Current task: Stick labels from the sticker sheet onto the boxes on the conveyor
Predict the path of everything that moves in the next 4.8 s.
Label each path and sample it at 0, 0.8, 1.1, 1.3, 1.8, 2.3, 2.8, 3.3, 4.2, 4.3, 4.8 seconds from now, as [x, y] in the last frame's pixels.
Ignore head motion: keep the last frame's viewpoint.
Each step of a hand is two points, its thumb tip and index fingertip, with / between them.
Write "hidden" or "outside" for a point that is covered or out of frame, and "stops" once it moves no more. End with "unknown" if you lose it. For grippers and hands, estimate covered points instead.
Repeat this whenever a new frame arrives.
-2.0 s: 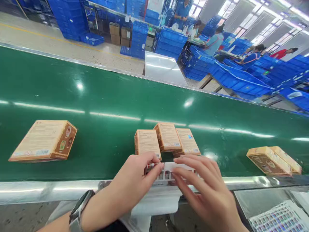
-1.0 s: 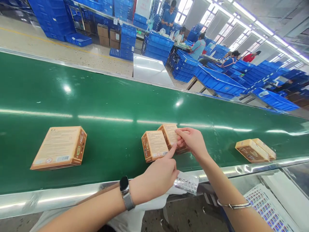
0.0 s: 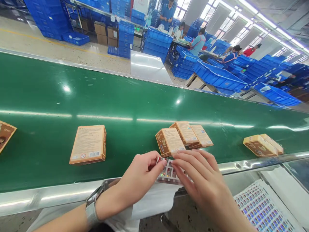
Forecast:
white sticker sheet: [168, 173] [174, 187] [170, 189] [167, 189] [110, 186] [113, 197] [125, 198] [122, 207] [70, 191] [87, 188] [97, 199]
brown and cream box: hidden hidden hidden outside outside outside outside outside outside outside [51, 145]
small holographic label: hidden hidden hidden hidden hidden [131, 134] [138, 136] hidden hidden hidden hidden
left hand: [167, 160]/[160, 172] [171, 173]/[164, 183] [169, 174]/[161, 183] [159, 174]/[152, 185] [110, 170]/[116, 184] [102, 175]/[115, 179] [117, 179]/[130, 181] [113, 182]/[127, 181] [78, 178]/[81, 187] [77, 178]/[76, 187] [87, 186]/[83, 195]
right hand: [178, 164]/[171, 167] [176, 135]/[182, 140] [175, 135]/[184, 136] [181, 133]/[190, 131] [116, 168]/[113, 168] [131, 134]/[135, 137] [135, 134]/[141, 137] [152, 133]/[160, 133] [77, 185]/[60, 191] [85, 165]/[78, 171] [114, 132]/[119, 133]

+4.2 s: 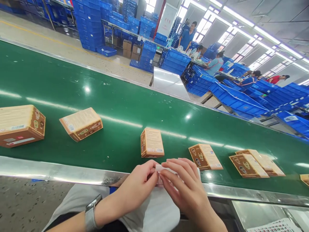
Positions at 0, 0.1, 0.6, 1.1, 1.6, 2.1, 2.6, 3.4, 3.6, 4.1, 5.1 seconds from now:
white sticker sheet: [160, 179] [165, 179] [164, 192] [171, 195] [176, 195] [184, 194] [170, 181] [153, 192] [154, 190] [150, 185] [156, 198]
brown and cream box: [152, 142] [152, 142] [163, 144] [171, 144] [211, 154] stops
brown and cream box: [82, 124] [82, 124] [82, 124] [82, 124] [82, 124] [82, 124] [82, 124] [82, 124] [82, 124] [82, 124] [176, 159]
small holographic label: hidden hidden [170, 140] [178, 141] [186, 142] [186, 142] hidden hidden hidden hidden hidden
left hand: [161, 170]/[160, 178] [156, 171]/[154, 177] [153, 179]/[151, 186] [159, 179]/[156, 187] [163, 177]/[159, 180] [171, 177]/[167, 181] [155, 170]/[141, 175] [151, 183]/[146, 193] [149, 185]/[146, 195] [147, 175]/[145, 184] [163, 197]/[163, 192]
right hand: [169, 175]/[161, 177] [174, 162]/[170, 165] [171, 140]/[169, 141] [178, 139]/[185, 136] [207, 138]/[203, 141] [231, 151]/[232, 152] [209, 179]/[193, 156] [158, 190]/[156, 196] [161, 188]/[158, 183] [173, 170]/[168, 172] [185, 155]/[181, 156]

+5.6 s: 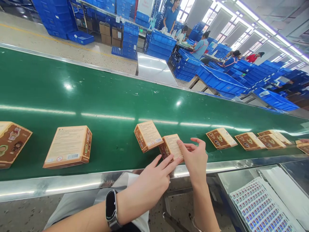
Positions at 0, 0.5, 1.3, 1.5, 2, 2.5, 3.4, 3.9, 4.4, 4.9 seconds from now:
white sticker sheet: [157, 182] [165, 175] [171, 169] [172, 168] [175, 169] [180, 169] [172, 178] [173, 179] [175, 179] [182, 178]
brown and cream box: [171, 148] [273, 152] stops
small holographic label: [179, 143] [189, 143] hidden hidden hidden hidden hidden hidden hidden hidden
left hand: [165, 182]/[166, 177] [167, 172]/[163, 172] [171, 164]/[168, 168] [172, 162]/[168, 164] [178, 160]/[175, 161] [186, 161]/[184, 163] [168, 173]/[165, 184] [169, 172]/[165, 175] [167, 177]/[170, 171] [178, 173]/[178, 173]
right hand: [179, 138]/[187, 139] [177, 173]/[174, 163] [191, 143]/[190, 145] [184, 128]/[185, 131] [181, 127]/[187, 132] [186, 125]/[192, 126] [182, 170]/[176, 174] [189, 141]/[186, 144] [184, 137]/[183, 139] [189, 133]/[193, 133]

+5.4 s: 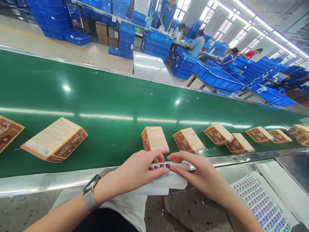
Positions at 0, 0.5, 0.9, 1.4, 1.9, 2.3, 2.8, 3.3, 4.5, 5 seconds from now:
white sticker sheet: [167, 170] [165, 170] [176, 176] [176, 174] [182, 172] [163, 165] [158, 165] [160, 166] [169, 173] [175, 174]
left hand: [166, 169]/[162, 170] [162, 166]/[159, 173] [171, 170]/[168, 172] [172, 168]/[171, 169] [175, 166]/[174, 170] [160, 166]/[154, 169] [155, 162]/[152, 169] [157, 165]/[152, 172] [166, 168]/[161, 169] [173, 165]/[170, 167]
right hand: [173, 167]/[169, 164] [174, 165]/[166, 168] [185, 134]/[182, 136] [184, 132]/[184, 136] [197, 130]/[199, 131] [169, 160]/[168, 164] [166, 158]/[161, 161] [170, 159]/[166, 167] [177, 129]/[174, 132] [181, 130]/[184, 132]

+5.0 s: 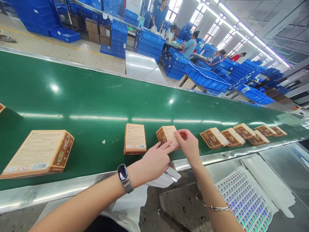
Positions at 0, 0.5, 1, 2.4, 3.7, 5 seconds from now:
white sticker sheet: [169, 175] [166, 165] [158, 161] [165, 168] [157, 181] [151, 162]
left hand: [167, 166]/[164, 168] [166, 163]/[162, 170] [156, 158]/[153, 166] [165, 168]/[162, 173] [150, 179]/[148, 183] [153, 157]/[152, 163]
right hand: [174, 130]/[177, 132] [172, 157]/[169, 154] [167, 159]/[158, 159] [181, 131]/[180, 131] [168, 138]/[166, 140] [157, 158]/[153, 152]

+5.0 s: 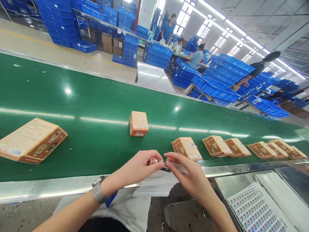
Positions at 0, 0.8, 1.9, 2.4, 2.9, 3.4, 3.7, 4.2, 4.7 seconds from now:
white sticker sheet: [162, 168] [159, 154] [151, 154] [137, 165] [139, 171] [145, 186] [150, 187] [156, 182] [134, 174]
small holographic label: hidden hidden hidden hidden [153, 138] [144, 136] [146, 136] [152, 137] [161, 139]
left hand: [164, 162]/[162, 168] [153, 142]/[152, 148] [148, 147]/[149, 153] [137, 163]/[137, 165] [124, 166]/[124, 176] [134, 173]/[135, 183] [141, 174]/[141, 183] [146, 168]/[147, 176] [135, 173]/[138, 178]
right hand: [168, 164]/[164, 158] [160, 117]/[159, 121] [153, 150]/[151, 150] [143, 158]/[138, 161] [153, 143]/[153, 140] [145, 134]/[144, 135] [146, 134]/[147, 138] [159, 133]/[163, 132] [139, 167]/[133, 165]

